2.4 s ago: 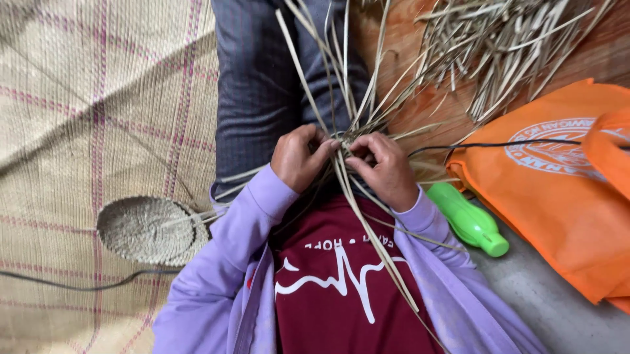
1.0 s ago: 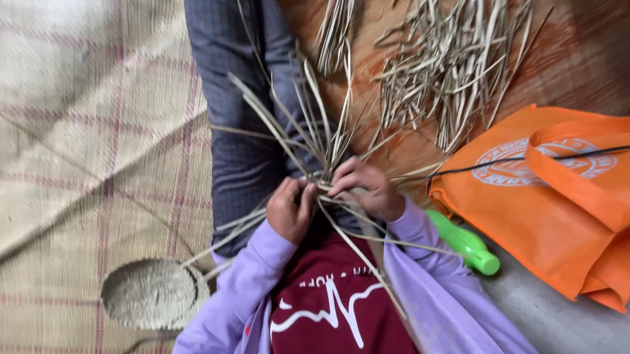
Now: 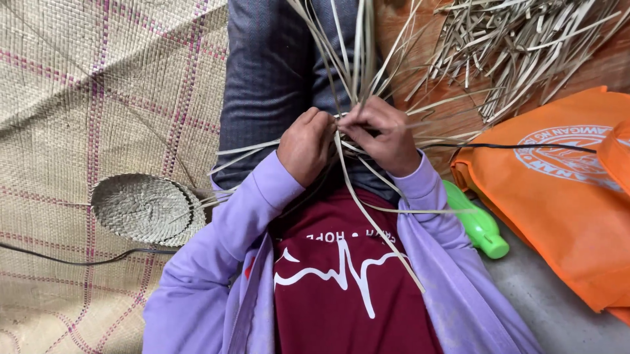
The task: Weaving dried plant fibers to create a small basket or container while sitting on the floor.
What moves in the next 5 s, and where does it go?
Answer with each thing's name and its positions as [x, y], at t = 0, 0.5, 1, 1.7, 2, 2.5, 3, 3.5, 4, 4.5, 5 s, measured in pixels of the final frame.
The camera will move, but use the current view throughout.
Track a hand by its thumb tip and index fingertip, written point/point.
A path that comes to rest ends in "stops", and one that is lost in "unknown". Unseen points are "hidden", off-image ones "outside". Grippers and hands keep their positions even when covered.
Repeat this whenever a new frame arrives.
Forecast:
partly woven basket with loose fiber ends: [341, 123] [346, 127] [347, 129] [351, 131] [352, 134] [360, 137] [361, 139] [357, 136] [353, 100] [365, 88] [351, 126]
left hand: [336, 125]/[333, 127] [338, 128]/[340, 126] [337, 129]/[340, 126] [345, 136]/[346, 132] [345, 135]/[345, 131] [349, 133]/[344, 137] [352, 134]/[343, 144] [353, 134]/[343, 144] [357, 103]/[342, 103] [366, 97]/[363, 97] [344, 134]/[340, 131]
right hand: [340, 126]/[341, 123] [346, 116]/[342, 117] [350, 140]/[348, 139] [350, 113]/[351, 115] [353, 121]/[360, 121] [367, 152]/[367, 152] [355, 185]/[363, 182] [404, 164]/[403, 167] [399, 160]/[400, 159] [390, 155]/[397, 144] [388, 134]/[375, 128]

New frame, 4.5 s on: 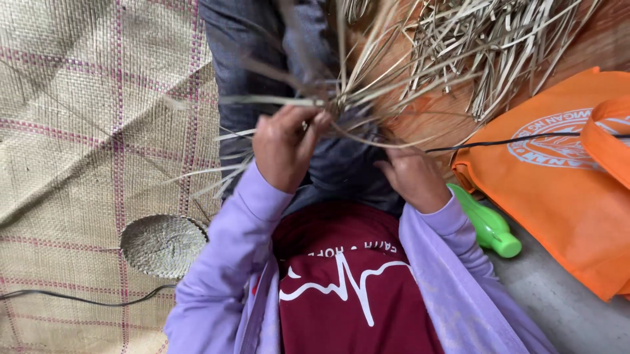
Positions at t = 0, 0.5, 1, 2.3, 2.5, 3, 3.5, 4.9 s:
partly woven basket with loose fiber ends: [335, 106] [331, 142] [333, 148] [336, 153] [334, 155] [338, 155] [339, 153] [338, 120]
left hand: [327, 117]/[324, 116] [325, 151]/[322, 148] [326, 157]/[324, 153] [327, 153]/[331, 149] [330, 152]/[328, 152] [335, 153]/[327, 152] [332, 152]/[327, 152] [325, 120]/[322, 119]
right hand: [377, 163]/[382, 151] [355, 146]/[342, 143] [336, 141]/[345, 137] [334, 134]/[337, 131] [334, 140]/[342, 139] [345, 152]/[352, 153] [344, 153]/[350, 152] [357, 142]/[356, 115]

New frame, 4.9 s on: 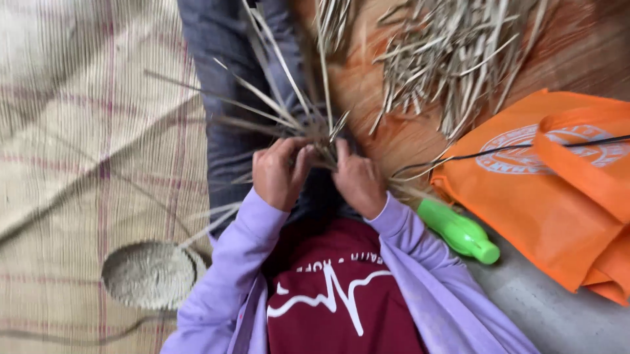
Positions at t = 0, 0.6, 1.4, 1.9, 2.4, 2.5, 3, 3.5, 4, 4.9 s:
partly woven basket with loose fiber ends: [324, 146] [325, 158] [318, 163] [318, 166] [324, 170] [327, 168] [327, 169] [322, 168] [321, 170] [332, 175]
left hand: [311, 146]/[308, 145] [313, 155]/[312, 159] [318, 163]/[314, 163] [317, 163]/[317, 165] [322, 166]/[318, 166] [320, 165]/[318, 166] [321, 165]/[318, 162] [316, 156]/[315, 162] [314, 156]/[318, 168] [327, 171]/[323, 171]
right hand: [343, 165]/[342, 141] [319, 183]/[340, 145] [320, 159]/[316, 153] [318, 162]/[319, 158] [330, 168]/[331, 165] [358, 153]/[362, 152] [326, 189]/[330, 170] [324, 176]/[321, 161] [340, 168]/[341, 167] [338, 211]/[336, 207]

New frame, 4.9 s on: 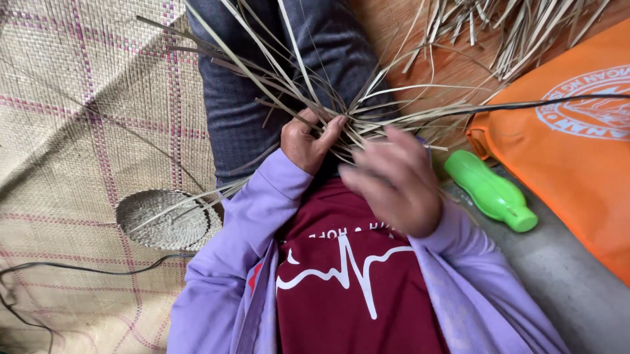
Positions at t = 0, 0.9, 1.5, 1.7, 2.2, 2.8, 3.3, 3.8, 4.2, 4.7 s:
partly woven basket with loose fiber ends: [348, 128] [337, 138] [337, 138] [331, 142] [330, 140] [349, 132] [341, 131] stops
left hand: [342, 124]/[337, 123] [326, 117]/[334, 137] [324, 138]/[324, 146] [317, 159]/[313, 148] [310, 154]/[310, 149] [328, 144]/[329, 136] [312, 143]/[311, 143] [314, 141]/[308, 144] [315, 141]/[308, 147] [282, 151]/[276, 155]
right hand: [353, 182]/[351, 179] [352, 146]/[349, 128] [350, 138]/[342, 132] [349, 134]/[345, 131] [342, 132]/[342, 127] [361, 122]/[363, 115] [355, 121]/[354, 115] [353, 125]/[358, 118] stops

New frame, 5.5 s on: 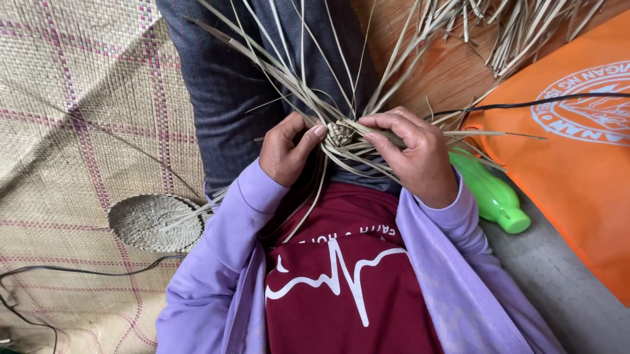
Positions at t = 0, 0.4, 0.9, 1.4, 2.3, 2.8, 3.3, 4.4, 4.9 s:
partly woven basket with loose fiber ends: [340, 134] [340, 134] [338, 140] [335, 137] [337, 144] [337, 124] [305, 132] [303, 130] [311, 132]
left hand: [329, 129]/[320, 140] [327, 132]/[323, 140] [337, 147]/[330, 147] [334, 142]/[327, 142] [315, 134]/[316, 140] [321, 180]/[314, 137] [146, 119]/[102, 121] [283, 113]/[299, 124] [318, 119]/[307, 118]
right hand: [366, 134]/[361, 122] [360, 128]/[359, 118] [352, 140]/[352, 125] [350, 137]/[347, 130] [351, 168]/[358, 132] [348, 138]/[351, 105] [338, 139]/[342, 109] [420, 153]/[410, 92] [436, 198]/[460, 127]

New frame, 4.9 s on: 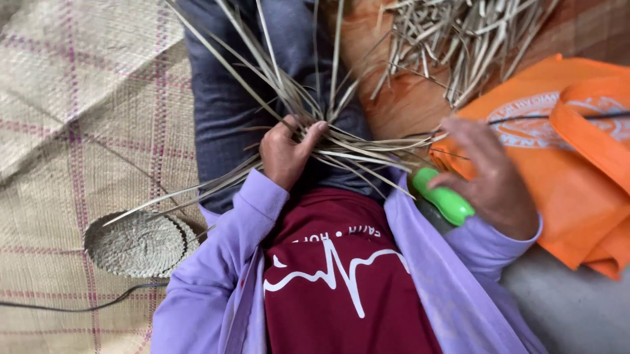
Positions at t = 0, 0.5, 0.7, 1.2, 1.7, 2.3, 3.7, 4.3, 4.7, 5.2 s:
partly woven basket with loose fiber ends: [317, 136] [320, 142] [315, 139] [315, 147] [323, 157] [337, 174] stops
single long fiber strip: hidden hidden hidden hidden hidden hidden outside outside [43, 91] [297, 171]
left hand: [321, 127]/[310, 127] [330, 142]/[322, 137] [328, 141]/[318, 137] [328, 147]/[319, 144] [324, 150]/[312, 123] [337, 21]/[343, 15] [318, 33]/outside [201, 217]/[166, 180] [246, 192]/[261, 173] [297, 171]/[301, 148]
right hand: [426, 188]/[442, 127] [415, 16]/[417, 2] outside outside outside outside outside outside outside [319, 190]/[304, 152]

